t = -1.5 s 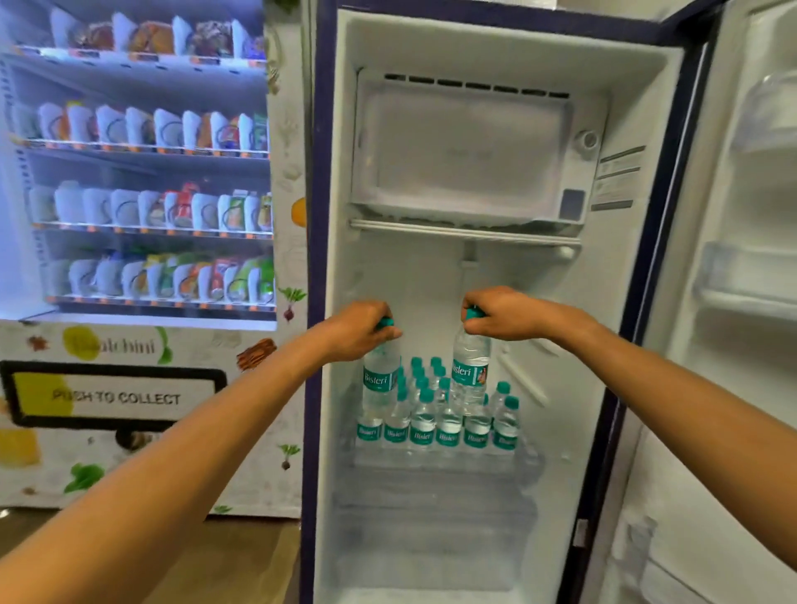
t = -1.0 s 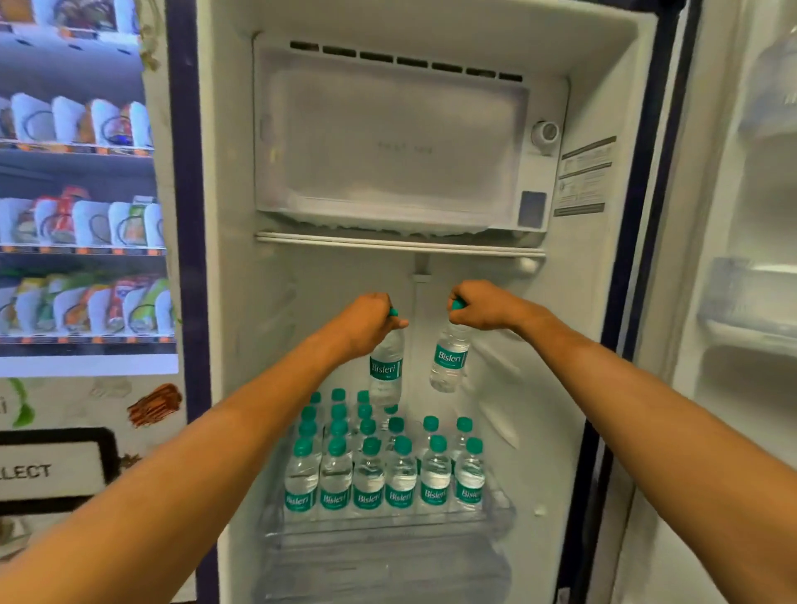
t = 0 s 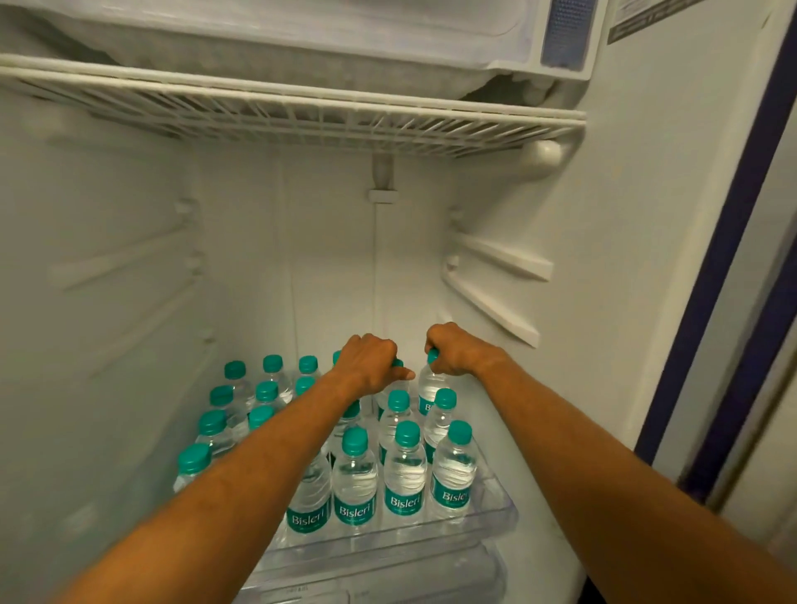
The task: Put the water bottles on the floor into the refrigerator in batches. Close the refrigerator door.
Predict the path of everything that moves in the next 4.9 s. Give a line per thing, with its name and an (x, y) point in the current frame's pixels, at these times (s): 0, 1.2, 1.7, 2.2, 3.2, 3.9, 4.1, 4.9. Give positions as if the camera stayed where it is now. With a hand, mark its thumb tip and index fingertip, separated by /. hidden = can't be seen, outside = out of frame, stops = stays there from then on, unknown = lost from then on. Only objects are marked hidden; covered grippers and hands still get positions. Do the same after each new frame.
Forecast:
purple refrigerator door: (770, 436) (770, 436) (770, 436) (770, 436) (770, 436) outside outside outside
left hand: (412, 370)/(385, 365) (313, 457)/(279, 363) unknown
right hand: (430, 366)/(428, 347) (393, 489)/(444, 401) unknown

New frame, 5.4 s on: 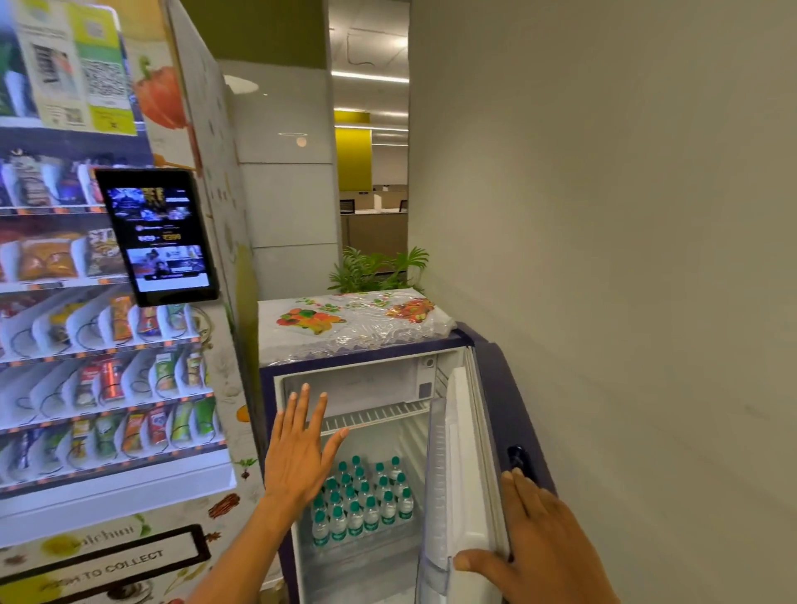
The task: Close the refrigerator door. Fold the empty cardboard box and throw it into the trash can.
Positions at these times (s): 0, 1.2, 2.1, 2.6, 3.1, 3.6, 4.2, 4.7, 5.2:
purple refrigerator door: (471, 511) (398, 453) outside stops
left hand: (340, 428)/(316, 393) (256, 383)/(230, 362) (198, 445)/(171, 415) outside outside outside outside outside outside
right hand: (454, 556)/(493, 459) (266, 413)/(284, 357) (225, 436)/(249, 393) (61, 583)/(115, 519) outside outside outside outside outside

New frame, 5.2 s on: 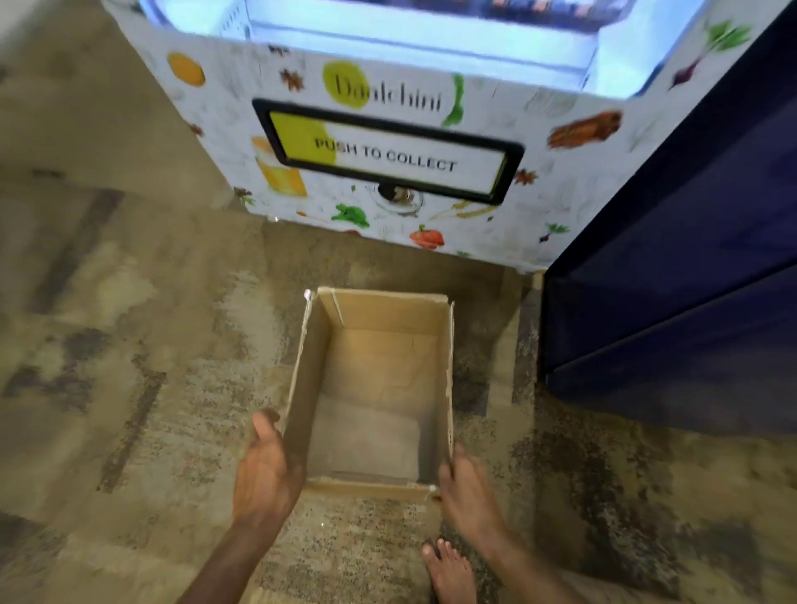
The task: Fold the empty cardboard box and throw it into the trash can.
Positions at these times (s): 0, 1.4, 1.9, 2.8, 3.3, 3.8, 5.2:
brown cardboard box: (374, 392) hidden hidden hidden hidden hidden outside

